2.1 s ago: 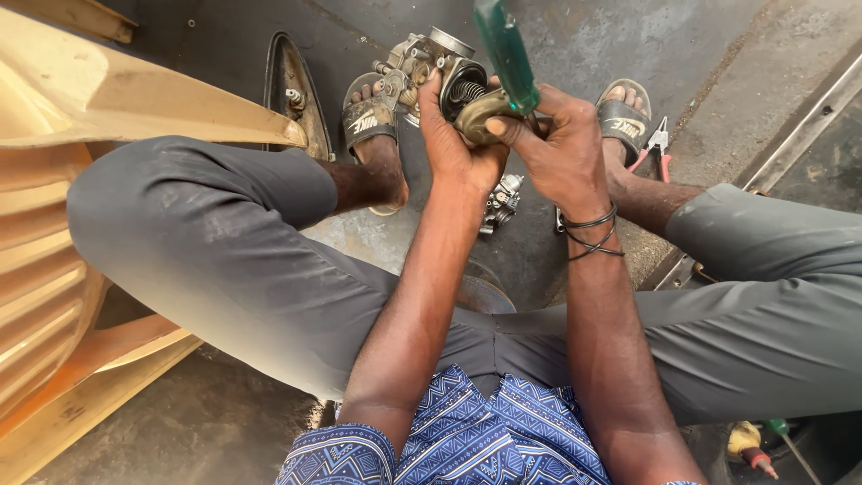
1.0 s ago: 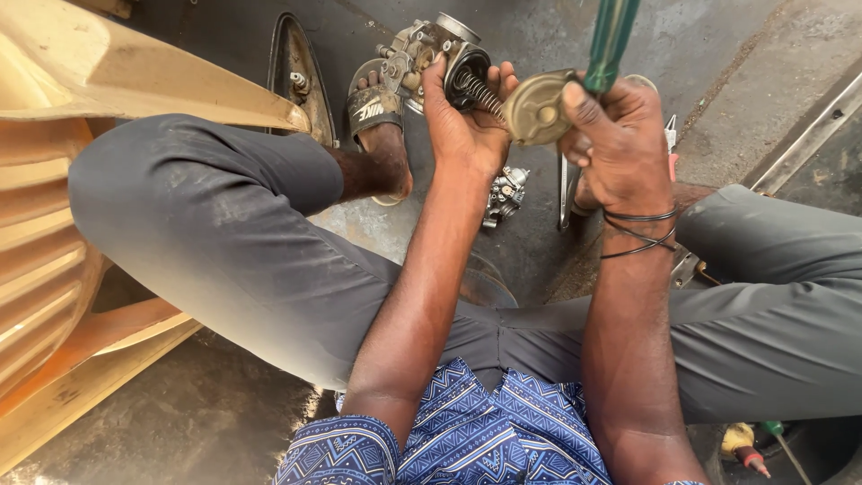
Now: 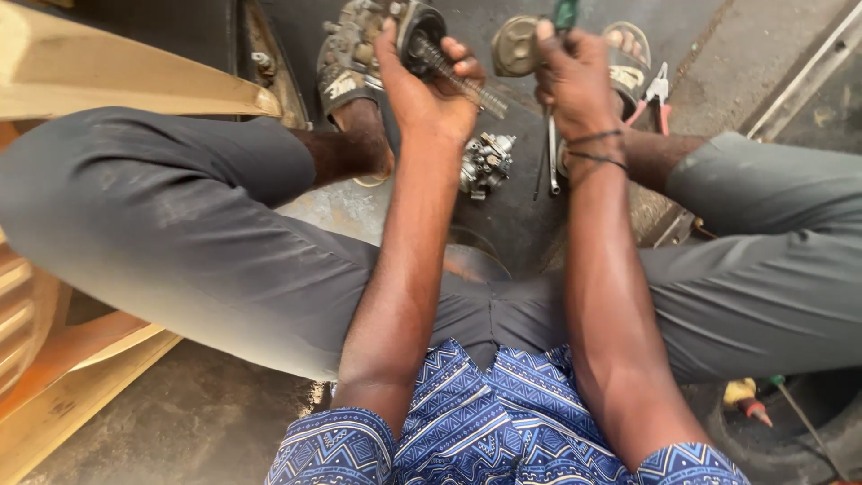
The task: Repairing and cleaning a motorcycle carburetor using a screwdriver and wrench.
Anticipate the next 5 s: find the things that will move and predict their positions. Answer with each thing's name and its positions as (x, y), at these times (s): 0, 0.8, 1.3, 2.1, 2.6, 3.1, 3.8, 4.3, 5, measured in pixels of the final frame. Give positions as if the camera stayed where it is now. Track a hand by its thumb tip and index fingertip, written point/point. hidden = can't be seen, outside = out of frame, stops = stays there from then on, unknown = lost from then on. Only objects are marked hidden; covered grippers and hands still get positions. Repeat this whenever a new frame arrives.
large metal carburetor body: (377, 30) (368, 40) (371, 38) (318, 43) (328, 39) (333, 44) (334, 20) (340, 16) (338, 10)
green-handled screwdriver: (555, 84) (520, 110) (524, 123) (444, 152) stops
round metal carburetor cap: (519, 47) (495, 103) (487, 105) stops
long coil spring: (461, 78) (452, 77) (442, 81) (334, 75) (424, 92) (420, 119) stops
black rubber diaphragm with slide: (422, 39) (420, 43) (424, 43) (367, 35) (371, 31) (376, 36) (380, 16) (390, 9) (399, 21)
left hand: (384, 20)/(428, 29) (385, 28)/(429, 42) (386, 25)/(430, 37) (324, 29)/(378, 16) (334, 27)/(386, 8) (334, 27)/(391, 13) (334, 19)/outside (344, 18)/outside (345, 12)/outside
right hand: (545, 24)/(542, 48) (507, 101)/(511, 104) (542, 109)/(544, 106) (488, 71)/(486, 37) (492, 94)/(499, 88) (500, 97)/(508, 92) (395, 52)/(389, 25) (391, 49)/(389, 27) (431, 33)/(426, 22)

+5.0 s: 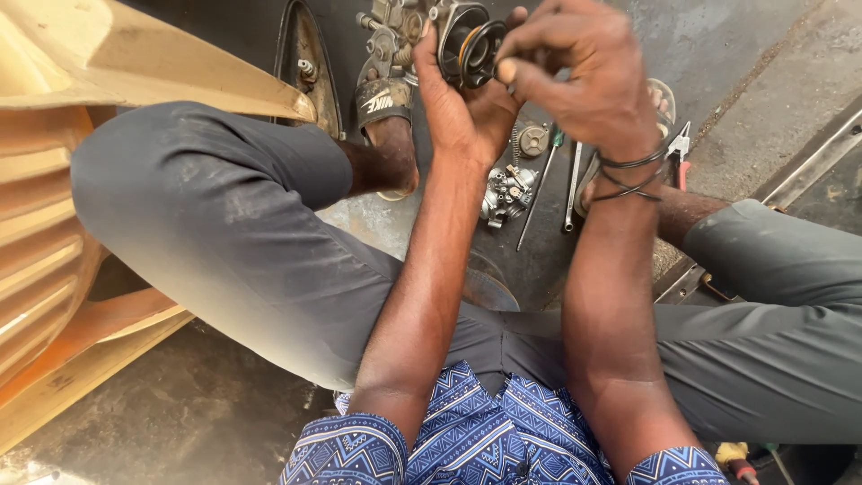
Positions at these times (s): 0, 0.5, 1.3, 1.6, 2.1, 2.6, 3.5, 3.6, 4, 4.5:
large metal carburetor body: (418, 30) (415, 32) (398, 26) (406, 26) (428, 26) (456, 32) (560, 9) (562, 18) (564, 42) (583, 80)
green-handled screwdriver: (544, 175) (544, 175) (544, 175) (544, 175) (544, 175) (544, 175) (552, 176) (556, 180) outside (748, 101)
black rubber diaphragm with slide: hidden (472, 54) (728, 9) (780, 15) (583, 112) (529, 139) (538, 145) stops
left hand: (424, 32)/(485, 17) (422, 48)/(480, 30) (382, 50)/(448, 26) (392, 45)/(461, 26) (427, 32)/(501, 4) (481, 38)/(541, 18) (567, 96)/(551, 32) (567, 106)/(539, 27) (550, 134)/(531, 29) (576, 158)/outside
right hand: (507, 65)/(505, 55) (499, 50)/(505, 29) outside/(715, 16) (757, 16)/(728, 16) unknown

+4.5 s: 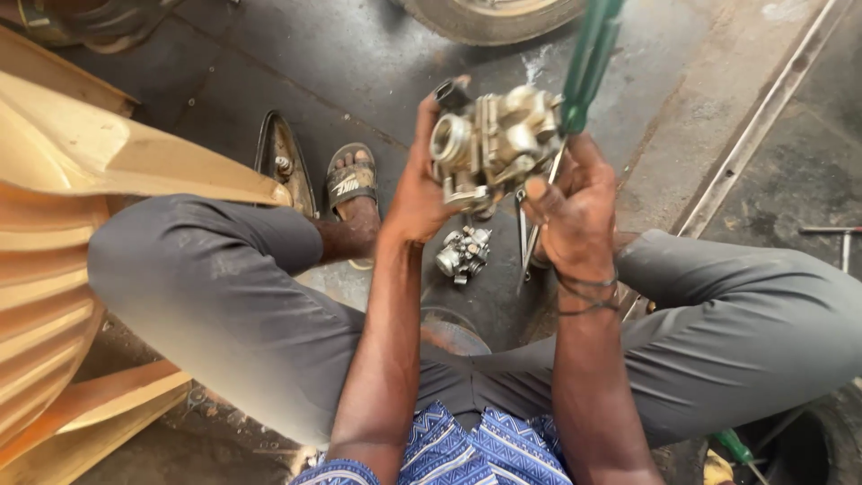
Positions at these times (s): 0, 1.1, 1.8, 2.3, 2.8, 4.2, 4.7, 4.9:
large metal carburetor body: (496, 141) (501, 149) (525, 154) (467, 134) (476, 137) (485, 139) (492, 146) (482, 169)
green-handled screwdriver: (568, 141) (573, 160) (713, 164) (626, 143) (645, 145) (653, 127) (664, 130) (679, 148)
left hand: (500, 198)/(452, 85) (500, 179)/(476, 106) (523, 191)/(504, 102) (491, 153)/(447, 117) (501, 157)/(458, 118) (505, 162)/(465, 117) (512, 173)/(470, 123) (509, 199)/(456, 139)
right hand: (541, 178)/(542, 112) (514, 193)/(549, 125) (726, 163)/(702, 155) (628, 151)/(619, 137) (653, 148)/(638, 139) (646, 140)/(669, 114) (659, 147)/(682, 116) (648, 160)/(661, 131)

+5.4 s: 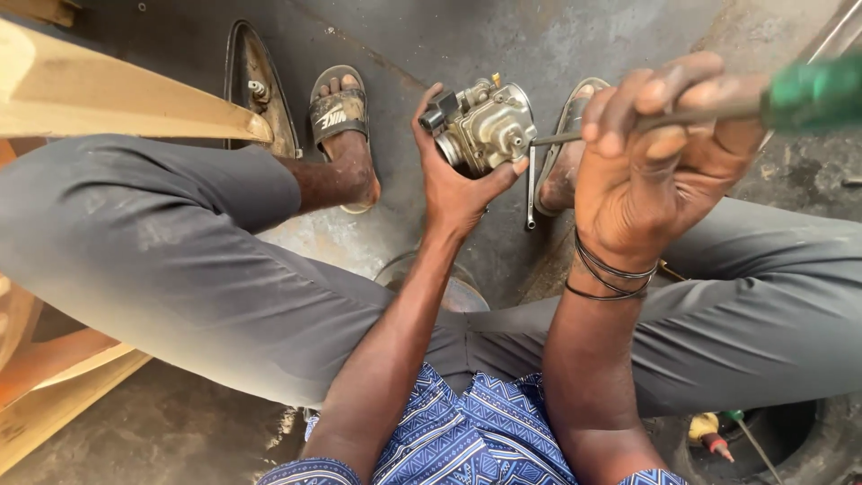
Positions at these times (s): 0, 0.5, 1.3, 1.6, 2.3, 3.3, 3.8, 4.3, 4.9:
green-handled screwdriver: (721, 113) (735, 78) (718, 66) (660, 71) (654, 68) (641, 68) (629, 72) (611, 71) (637, 76)
left hand: (524, 161)/(441, 85) (510, 148)/(435, 86) (513, 147)/(444, 93) (515, 148)/(448, 97) (504, 139)/(452, 105) (505, 138)/(453, 104) (504, 136)/(451, 105) (503, 137)/(451, 105) (497, 135)/(444, 104)
right hand: (668, 138)/(692, 97) (694, 108)/(707, 59) (664, 98)/(711, 55) (674, 89)/(664, 63) (655, 79)/(658, 60) (635, 86)/(635, 67) (631, 79)/(618, 56) (610, 82)/(618, 56) (639, 86)/(636, 57)

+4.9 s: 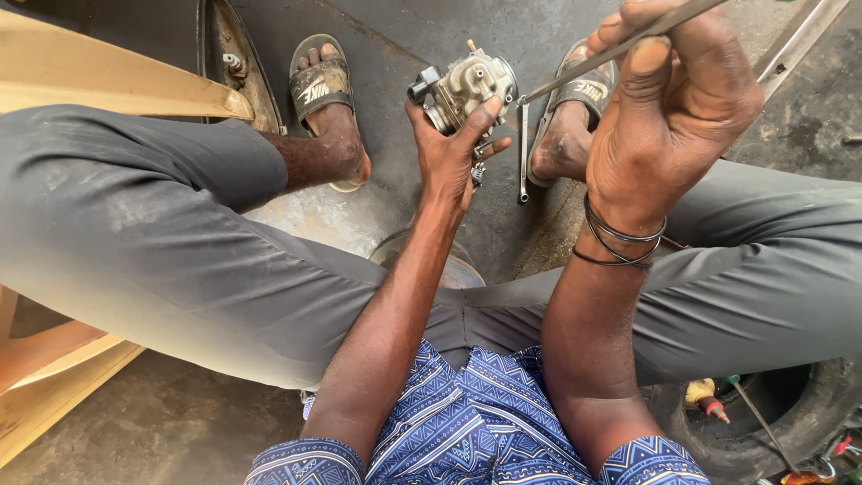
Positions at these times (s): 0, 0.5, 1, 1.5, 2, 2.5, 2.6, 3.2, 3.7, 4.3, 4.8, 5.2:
large metal carburetor body: (465, 92) (427, 83) (427, 79) (426, 78) (447, 76) (455, 79) (454, 77) (448, 79) (446, 79) (454, 83) stops
green-handled screwdriver: (640, 36) (544, 58) (524, 38) (524, 41) (673, 49) (633, 31) (631, 28) (615, 19) (599, 17) (599, 15) (611, 13) (618, 6)
left hand: (490, 111)/(434, 81) (453, 92)/(385, 81) (449, 84)/(393, 76) (449, 82)/(397, 76) (481, 98)/(413, 67) (496, 104)/(409, 56) (495, 104)/(409, 57) (487, 100)/(413, 65) (479, 98)/(419, 75) (490, 103)/(424, 72) (491, 103)/(429, 74) (495, 104)/(431, 71)
right hand: (643, 46)/(638, 16) (570, 9)/outside (511, 38)/(521, 28) (533, 19)/(539, 14) (797, 47)/(746, 42) (680, 17)/(649, 20) (675, 16)/(650, 13) (616, 21)/outside (583, 30)/(571, 9) (576, 56)/(602, 3) (586, 46)/(580, 16) (605, 40)/(593, 16)

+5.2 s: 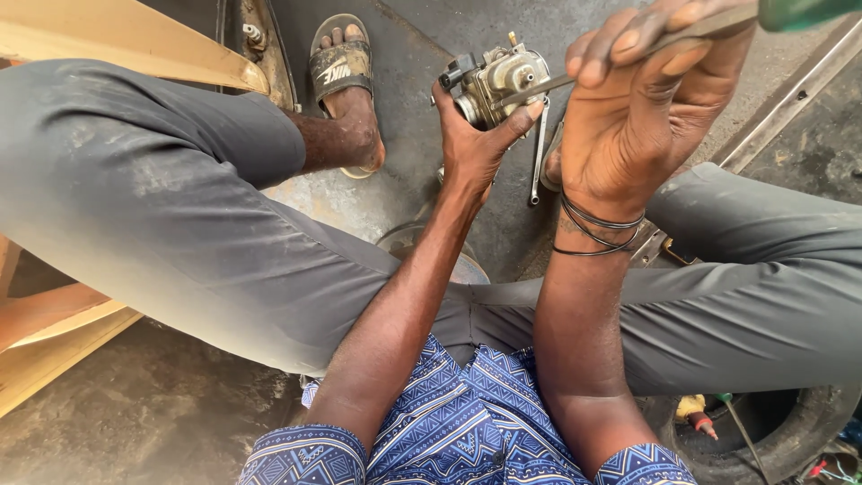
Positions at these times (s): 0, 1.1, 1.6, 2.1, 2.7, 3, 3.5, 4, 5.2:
green-handled screwdriver: (700, 31) (676, 32) (669, 28) (621, 32) (706, 129) (727, 109) (698, 116) (680, 107) (676, 100)
left hand: (534, 111)/(471, 70) (542, 115)/(463, 62) (543, 116)/(462, 61) (542, 116)/(449, 56) (554, 130)/(452, 57) (556, 132)/(457, 53) (549, 126)/(450, 46) (549, 122)/(446, 47) (542, 117)/(445, 53)
right hand: (682, 63)/(670, 37) (683, 55)/(662, 29) (675, 52)/(630, 36) (657, 29)/outside outside/(838, 147) outside outside/(818, 160) (822, 164)/(782, 170) (793, 156)/(781, 139)

